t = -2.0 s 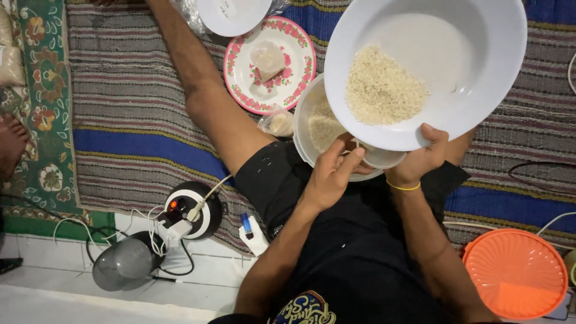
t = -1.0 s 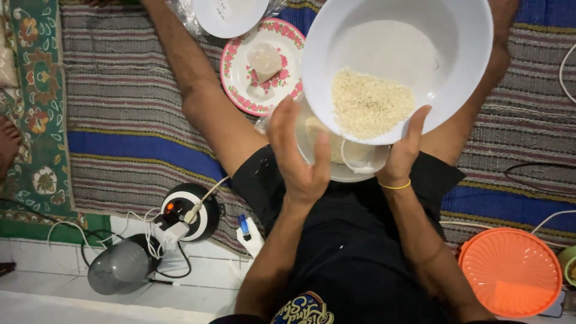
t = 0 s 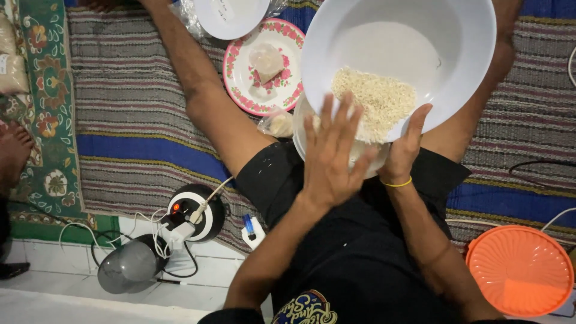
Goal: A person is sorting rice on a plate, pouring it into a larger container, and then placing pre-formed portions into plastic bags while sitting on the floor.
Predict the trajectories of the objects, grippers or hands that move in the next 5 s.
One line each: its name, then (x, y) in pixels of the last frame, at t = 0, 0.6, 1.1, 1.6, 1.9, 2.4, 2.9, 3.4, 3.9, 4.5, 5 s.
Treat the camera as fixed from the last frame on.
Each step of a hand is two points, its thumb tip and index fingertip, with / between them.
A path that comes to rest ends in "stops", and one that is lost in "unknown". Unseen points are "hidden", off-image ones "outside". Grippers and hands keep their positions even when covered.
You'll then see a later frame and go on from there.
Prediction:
white deep plate: (399, 54) (398, 57) (391, 58) (383, 61) (386, 61) (386, 59) (389, 59) (392, 60) (394, 59) (404, 54) (412, 58)
left hand: (380, 152)/(360, 104) (403, 173)/(399, 131) (384, 151)/(371, 105) (406, 149)/(408, 116) (376, 128)/(371, 96) (393, 146)/(401, 129) (382, 134)/(388, 110) (369, 136)/(363, 103) (377, 136)/(359, 96) (393, 165)/(394, 139) (370, 168)/(370, 147)
right hand: (417, 115)/(428, 96) (429, 120)/(413, 99) (421, 119)/(418, 90) (427, 121)/(396, 108) (385, 126)/(426, 112) (427, 122)/(416, 95) (390, 124)/(423, 108) (394, 127)/(419, 108) (407, 116)/(393, 109) (415, 113)/(394, 126) (413, 117)/(416, 104)

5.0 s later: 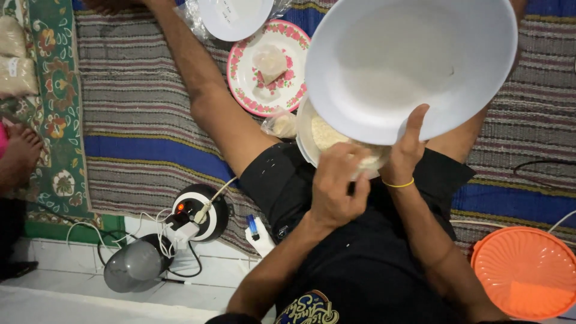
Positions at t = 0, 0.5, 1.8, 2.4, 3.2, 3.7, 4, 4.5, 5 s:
white deep plate: (411, 59) (421, 50) (369, 115) (357, 126) stops
small clear plastic measuring cup: (371, 159) (365, 154) (316, 168) (343, 155) (359, 152) stops
small open plastic bag of rice: (270, 64) (270, 64) (270, 64) (270, 64) (270, 64) (271, 57) (260, 56) (333, 97) (357, 138)
left hand: (369, 170)/(369, 148) (368, 156)/(359, 131) (295, 160)/(321, 144) (335, 146)/(342, 130) (273, 83)/(267, 61) (274, 78)/(268, 60) (254, 63)/(254, 57) (316, 115)/(322, 89) (352, 157)/(351, 134)
right hand: (413, 117)/(416, 104) (410, 120)/(403, 104) (384, 156)/(379, 173) (380, 173)/(373, 172) (348, 181)/(376, 117) (351, 179)/(376, 119) (353, 191)/(378, 123) (410, 147)/(410, 121) (358, 125)/(379, 97)

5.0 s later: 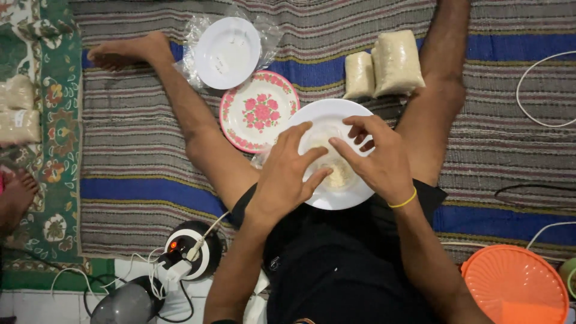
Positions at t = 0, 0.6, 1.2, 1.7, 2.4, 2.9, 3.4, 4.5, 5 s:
small clear plastic measuring cup: (336, 174) (336, 174) (330, 172) (317, 182) (311, 198) (301, 177) (299, 139) (316, 132) (323, 136)
small open plastic bag of rice: (324, 144) (314, 143) (300, 140) (309, 134) (309, 139) (314, 143) (319, 139) (334, 140) (346, 143)
left hand: (327, 170)/(324, 151) (326, 164)/(320, 150) (326, 175)/(312, 168) (303, 176)/(300, 186) (287, 171)/(319, 179) (276, 168)/(296, 155) (298, 138)/(298, 116) (346, 150)/(326, 101) (354, 155)/(339, 102)
right hand: (329, 143)/(345, 121) (337, 133)/(338, 118) (332, 146)/(325, 129) (334, 138)/(338, 138) (333, 148)/(331, 146) (332, 161)/(342, 128) (336, 162)/(336, 154) (336, 160)/(333, 157) (341, 161)/(339, 153)

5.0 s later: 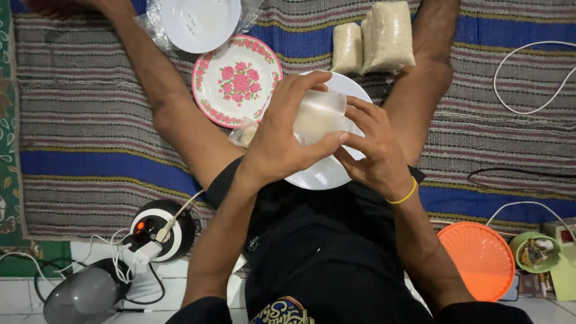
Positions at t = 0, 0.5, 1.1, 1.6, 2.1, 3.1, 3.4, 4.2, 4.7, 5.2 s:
small clear plastic measuring cup: (315, 115) (307, 113) (291, 141) (308, 156) stops
small open plastic bag of rice: (347, 126) (340, 120) (333, 124) (332, 126) (336, 122) (341, 116) (342, 113) (247, 57) (243, 77) (242, 78)
left hand: (346, 138)/(332, 77) (335, 137)/(313, 82) (298, 139)/(285, 117) (314, 136)/(305, 117) (322, 104)/(313, 114) (325, 112)/(325, 90) (323, 109)/(330, 98) (230, 40)/(235, 30) (228, 73)/(227, 70) (301, 134)/(288, 106)
right hand: (328, 143)/(327, 134) (331, 150)/(332, 139) (320, 153)/(339, 105) (345, 153)/(363, 96) (354, 116)/(360, 117) (357, 100)/(369, 104) (360, 94)/(366, 100) (357, 129)/(376, 106) (356, 123)/(367, 115) (358, 128)/(377, 119)

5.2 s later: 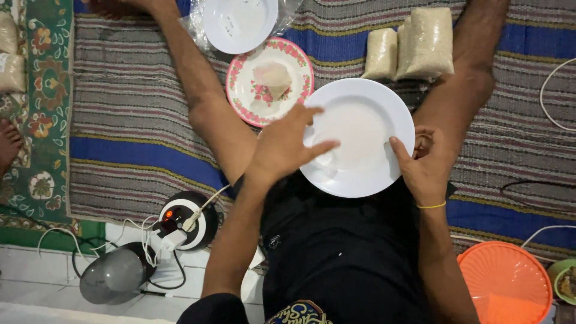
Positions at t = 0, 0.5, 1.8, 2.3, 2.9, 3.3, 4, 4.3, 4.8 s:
white deep plate: (356, 138) (379, 132) (408, 80) (412, 78) (419, 87) (366, 127) (420, 102) (401, 110) (358, 119)
small clear plastic measuring cup: (321, 163) (321, 150) hidden hidden (353, 155) (354, 117) (319, 131) (318, 146) hidden
left hand: (332, 142)/(320, 113) (311, 142)/(299, 142) (363, 124)/(343, 108) (372, 155)/(351, 134) (343, 152)/(340, 133) (359, 141)/(346, 94) (323, 149)/(299, 119) (329, 147)/(312, 117) (311, 135)/(315, 125)
right hand: (391, 139)/(413, 131) (428, 143)/(441, 136) (417, 128)/(452, 117) (420, 126)/(456, 115) (427, 130)/(456, 120) (412, 164)/(416, 133) (445, 156)/(468, 127) (438, 161)/(455, 129) (461, 140)/(436, 105)

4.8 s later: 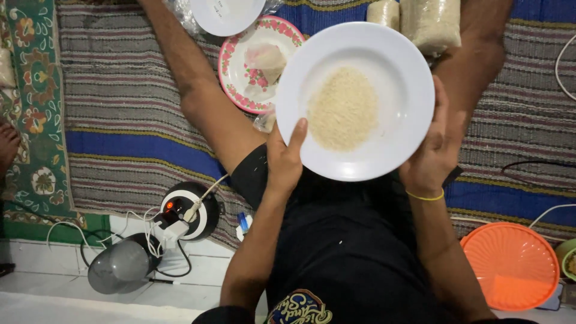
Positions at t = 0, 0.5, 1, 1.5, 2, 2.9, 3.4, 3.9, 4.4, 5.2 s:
white deep plate: (355, 102) (351, 113) (352, 116) (356, 121) (353, 117) (351, 118) stops
left hand: (303, 122)/(307, 111) (301, 123)/(308, 118) (299, 122)/(310, 126) (305, 126)/(313, 126) (303, 125)/(310, 125) (298, 121)/(306, 123) (301, 122)/(307, 130) stops
right hand: (467, 121)/(440, 83) (456, 118)/(428, 87) (430, 121)/(420, 86) (459, 118)/(417, 86) (452, 115)/(421, 89) (442, 128)/(418, 95) (452, 115)/(417, 98) (453, 116)/(425, 104) (450, 111)/(418, 95) (455, 112)/(417, 93)

